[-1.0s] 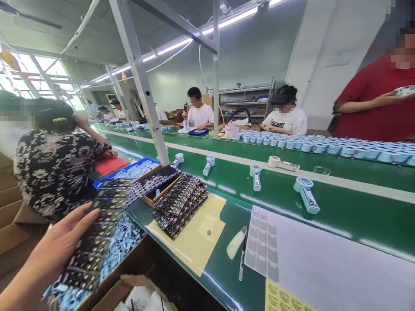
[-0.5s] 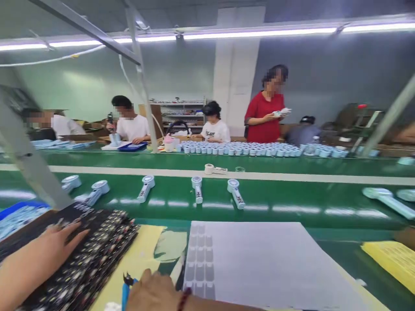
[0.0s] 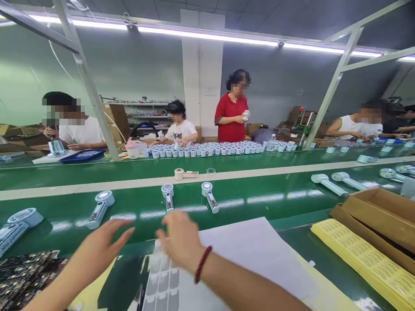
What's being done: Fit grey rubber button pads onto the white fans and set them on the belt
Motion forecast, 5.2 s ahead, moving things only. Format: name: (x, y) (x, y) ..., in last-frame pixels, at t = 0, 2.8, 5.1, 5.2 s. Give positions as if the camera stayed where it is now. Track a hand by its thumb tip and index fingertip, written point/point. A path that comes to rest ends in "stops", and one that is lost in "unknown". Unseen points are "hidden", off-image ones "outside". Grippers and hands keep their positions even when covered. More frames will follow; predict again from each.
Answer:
pale blue-white handheld fan: (101, 208) hidden hidden outside
right hand: (158, 236)/(165, 229) (173, 270)/(177, 258) outside outside

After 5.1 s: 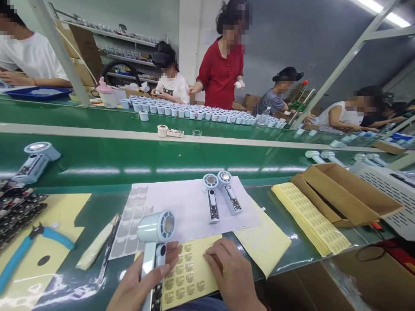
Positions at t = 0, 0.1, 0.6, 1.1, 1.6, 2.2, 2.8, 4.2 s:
pale blue-white handheld fan: hidden (160, 255) (161, 258) (152, 241) (141, 229) (125, 166) (139, 157) (139, 157)
pale blue-white handheld fan: (35, 162) (35, 162) (35, 162) (35, 162) (35, 162) (35, 162) (75, 159) (138, 237)
right hand: (209, 252)/(207, 260) (210, 258)/(210, 266) (211, 282)/(210, 288) (163, 267)/(167, 271) (154, 250)/(152, 256) (155, 216)/(155, 199) (160, 215)/(147, 202) (140, 262)/(153, 230)

